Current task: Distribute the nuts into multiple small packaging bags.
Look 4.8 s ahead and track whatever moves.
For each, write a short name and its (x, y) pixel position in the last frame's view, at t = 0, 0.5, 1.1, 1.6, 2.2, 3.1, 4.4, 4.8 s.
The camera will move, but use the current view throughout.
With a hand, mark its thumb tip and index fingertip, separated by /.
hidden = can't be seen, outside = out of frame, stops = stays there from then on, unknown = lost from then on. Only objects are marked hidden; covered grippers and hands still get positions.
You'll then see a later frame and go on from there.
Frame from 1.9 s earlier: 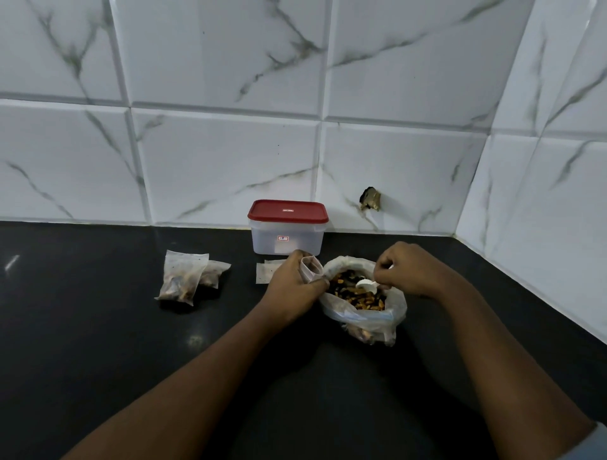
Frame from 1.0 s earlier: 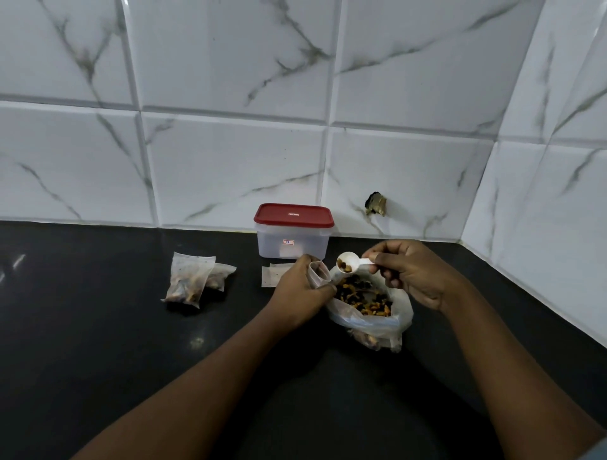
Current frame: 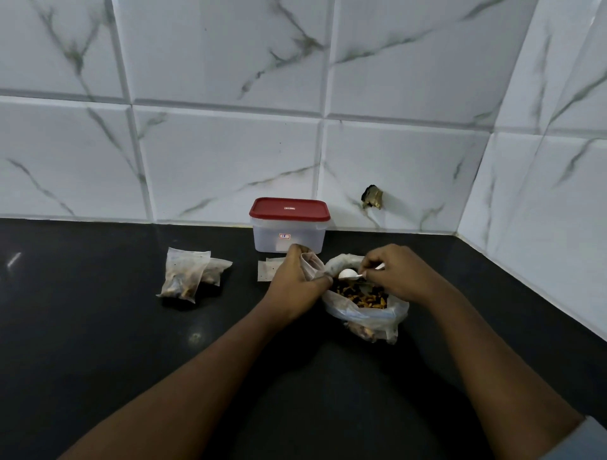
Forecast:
small white plastic scoop: (355, 275) (366, 282) (361, 280) (354, 254) (335, 240) (360, 280) stops
right hand: (365, 273)/(358, 275) (374, 272)/(373, 281) (369, 272)/(366, 280) (368, 254)/(362, 254) (351, 245)/(343, 240) (371, 270)/(365, 276) stops

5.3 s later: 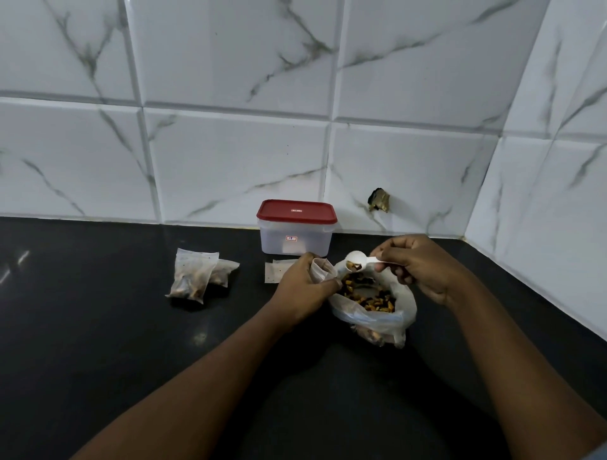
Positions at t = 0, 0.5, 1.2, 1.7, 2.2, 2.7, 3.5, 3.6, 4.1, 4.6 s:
small white plastic scoop: (364, 260) (333, 273) (357, 274) (355, 282) (369, 283) (364, 285) (338, 268) (333, 270) (368, 274) (371, 277)
right hand: (380, 258)/(373, 258) (349, 275)/(340, 270) (367, 274)/(358, 272) (366, 283)/(358, 284) (374, 274)/(375, 282) (371, 276)/(368, 282) (354, 266)/(347, 263) (351, 272)/(342, 267) (378, 275)/(369, 274) (378, 277)/(374, 280)

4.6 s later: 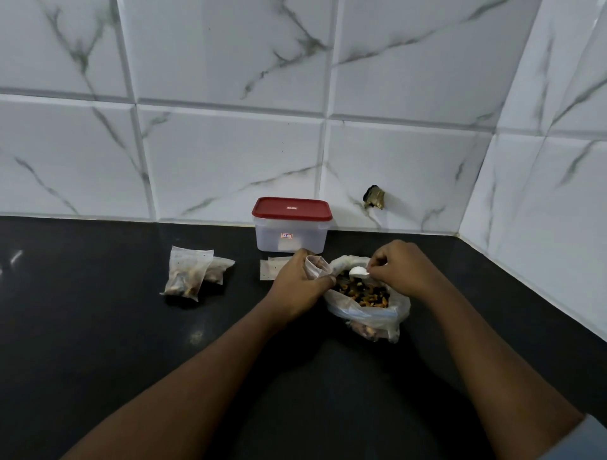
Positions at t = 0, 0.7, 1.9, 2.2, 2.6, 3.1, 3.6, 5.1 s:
small white plastic scoop: (365, 273) (364, 275) (359, 278) (357, 281) (356, 276) (329, 264) (378, 276) (361, 280)
right hand: (373, 273)/(369, 276) (370, 270)/(369, 277) (370, 275)/(363, 277) (369, 275)/(362, 278) (371, 272)/(364, 273) (345, 269)/(339, 264) (386, 273)/(380, 277) (368, 275)/(364, 279)

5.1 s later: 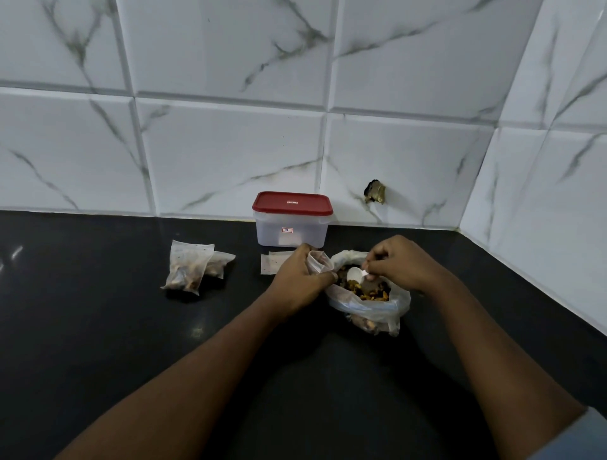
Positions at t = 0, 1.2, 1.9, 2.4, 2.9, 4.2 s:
small white plastic scoop: (361, 274) (353, 258) (359, 276) (362, 286) (371, 276) (331, 259)
right hand: (368, 269)/(365, 274) (367, 256)/(362, 255) (372, 276)/(362, 272) (376, 283)/(364, 282) (378, 270)/(374, 275) (347, 264)/(340, 256)

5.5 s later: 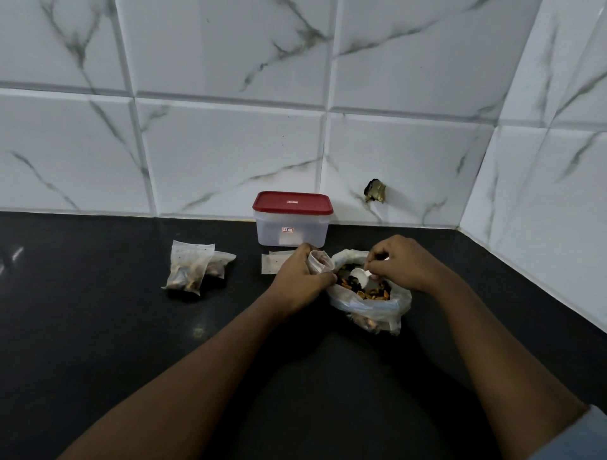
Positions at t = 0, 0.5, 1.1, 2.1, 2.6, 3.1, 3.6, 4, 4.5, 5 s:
small white plastic scoop: (364, 275) (365, 266) (327, 261) (402, 269) stops
small clear zip bag: (320, 263) (320, 263) (319, 266) (307, 268) (301, 278) (300, 266) (299, 282) (311, 263) (309, 263) (306, 261)
left hand: (336, 273)/(327, 255) (336, 274)/(327, 254) (337, 273)/(327, 255) (276, 210)/(304, 242) (255, 226)/(285, 251) (252, 221)/(287, 248) (252, 220)/(298, 252) (317, 244)/(325, 259) (309, 246)/(315, 248) (303, 242)/(311, 244)
right hand: (369, 267)/(366, 272) (376, 260)/(372, 264) (344, 263)/(336, 258) (322, 254)/(317, 256) (315, 270)/(307, 269) (318, 253)/(312, 254) (317, 270)/(310, 271) (331, 239)/(327, 228) (311, 254)/(314, 237) (320, 241)/(322, 243)

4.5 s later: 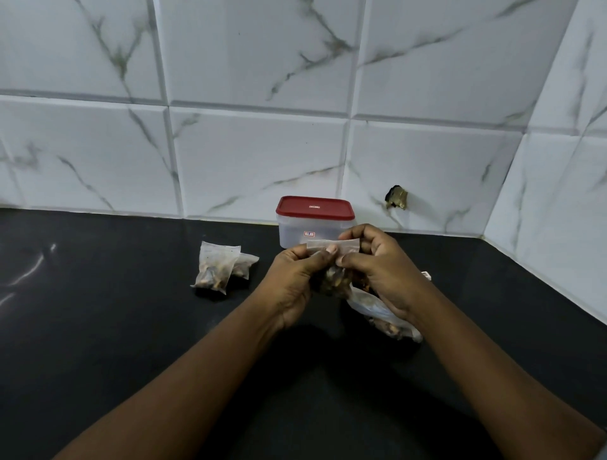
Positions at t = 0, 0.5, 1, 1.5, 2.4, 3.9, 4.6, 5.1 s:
left hand: (334, 250)/(338, 252) (327, 247)/(335, 249) (327, 246)/(334, 248) (329, 249)/(335, 250) (325, 246)/(333, 251) (320, 244)/(331, 252) (334, 251)/(338, 258) (324, 254)/(327, 258)
right hand: (335, 258)/(338, 241) (344, 246)/(346, 248) (347, 245)/(346, 243) (352, 246)/(350, 249) (349, 244)/(342, 254) (347, 242)/(346, 251) (340, 249)/(339, 257) (342, 253)/(345, 261)

